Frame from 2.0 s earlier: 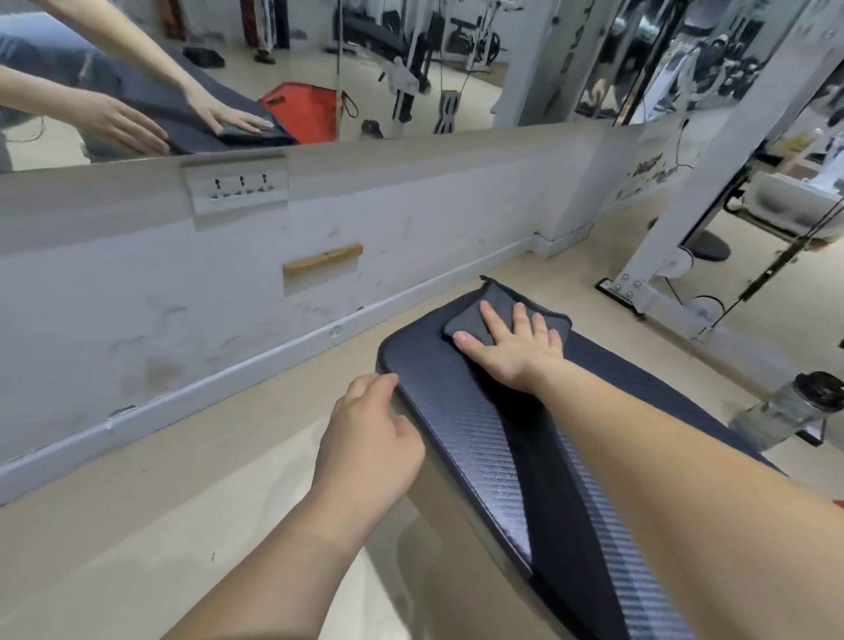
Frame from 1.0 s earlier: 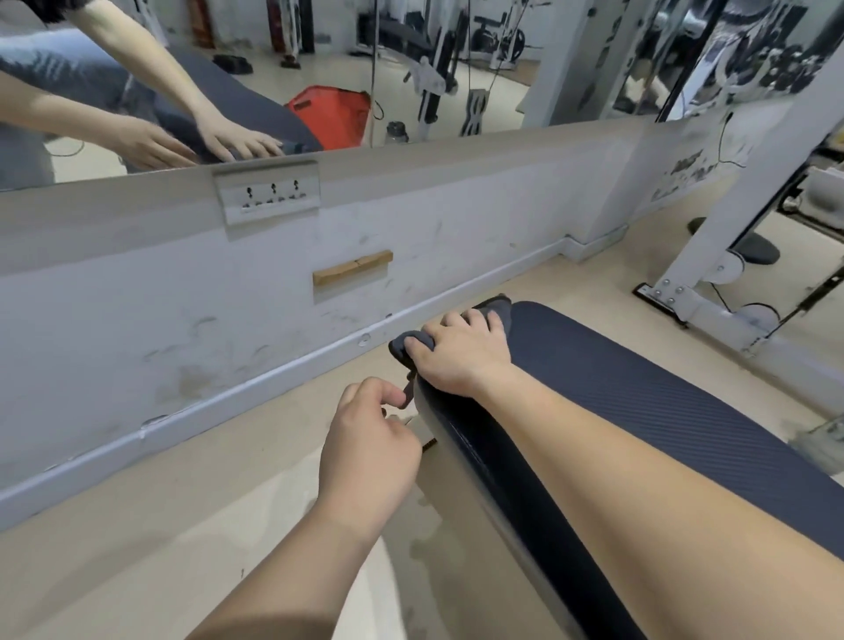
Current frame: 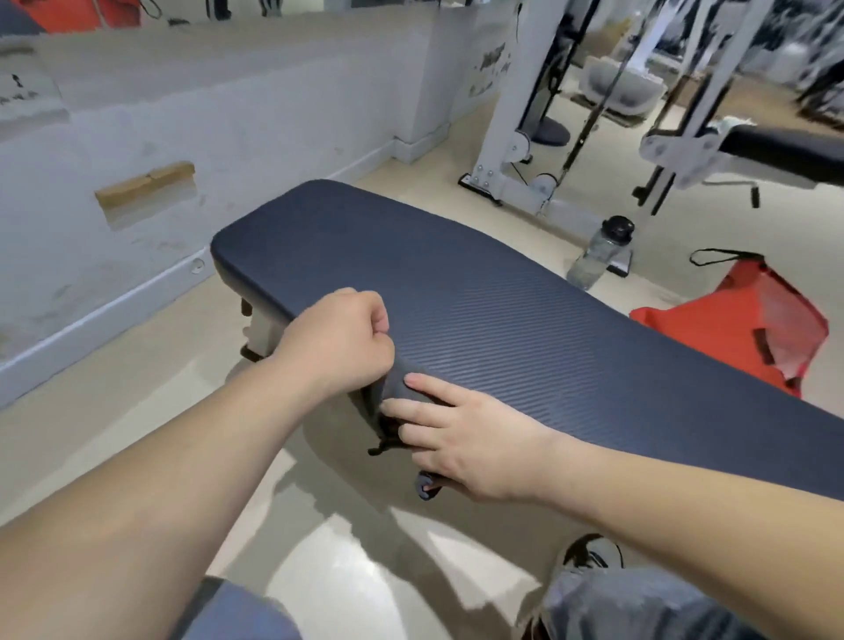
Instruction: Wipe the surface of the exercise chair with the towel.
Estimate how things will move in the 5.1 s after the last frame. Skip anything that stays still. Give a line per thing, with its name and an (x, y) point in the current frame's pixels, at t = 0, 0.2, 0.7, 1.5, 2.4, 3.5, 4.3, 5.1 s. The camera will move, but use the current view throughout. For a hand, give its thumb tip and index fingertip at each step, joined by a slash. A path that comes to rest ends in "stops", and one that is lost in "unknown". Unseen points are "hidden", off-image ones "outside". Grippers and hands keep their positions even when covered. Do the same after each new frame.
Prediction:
dark gray towel: (393, 412) (521, 453) (711, 547) outside outside outside (752, 360) (450, 197)
left hand: (373, 337)/(385, 338) (515, 420)/(526, 415) (717, 538)/(720, 504) outside outside outside (682, 357)/(700, 364) (375, 254)/(383, 256)
right hand: (434, 458)/(434, 450) (577, 504)/(578, 500) outside/(759, 618) outside outside outside (715, 356)/(704, 349) (448, 219)/(434, 211)

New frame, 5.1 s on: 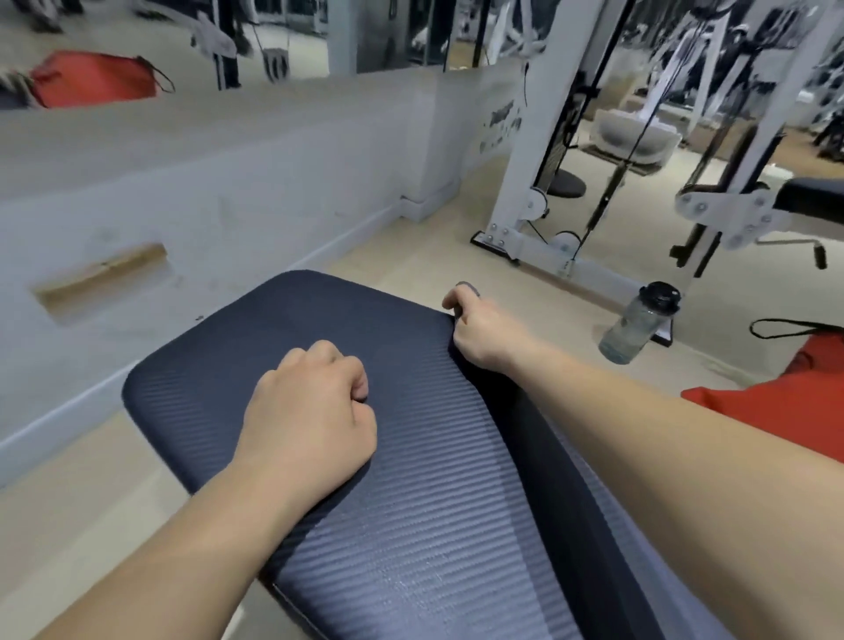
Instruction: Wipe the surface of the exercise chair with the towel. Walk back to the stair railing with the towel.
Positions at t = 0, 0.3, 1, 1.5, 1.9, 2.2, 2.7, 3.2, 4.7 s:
dark gray towel: (464, 293) (456, 292) (437, 290) (755, 524) outside outside outside outside hidden
left hand: (354, 399)/(365, 402) (280, 374)/(293, 373) (360, 421)/(376, 418) (706, 610)/(721, 577) outside outside outside outside unknown
right hand: (462, 323)/(444, 309) (321, 274)/(306, 260) (453, 308)/(435, 305) (822, 468)/(772, 447) outside outside outside outside unknown

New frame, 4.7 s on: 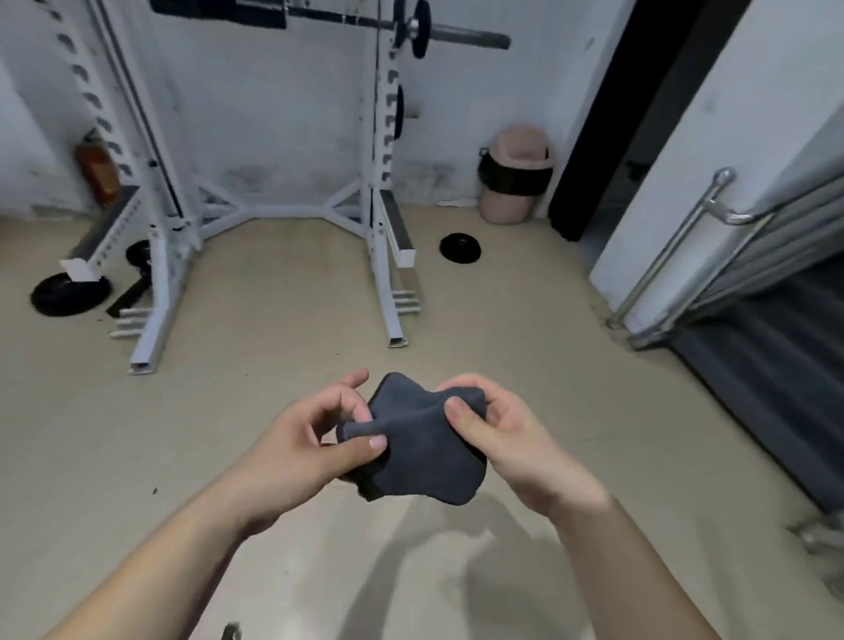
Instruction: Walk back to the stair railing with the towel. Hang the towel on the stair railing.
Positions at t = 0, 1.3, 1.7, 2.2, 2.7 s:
dark gray towel: (415, 442) outside outside outside outside
left hand: (379, 443)/(364, 436) outside outside outside outside
right hand: (447, 403)/(432, 401) outside outside outside outside

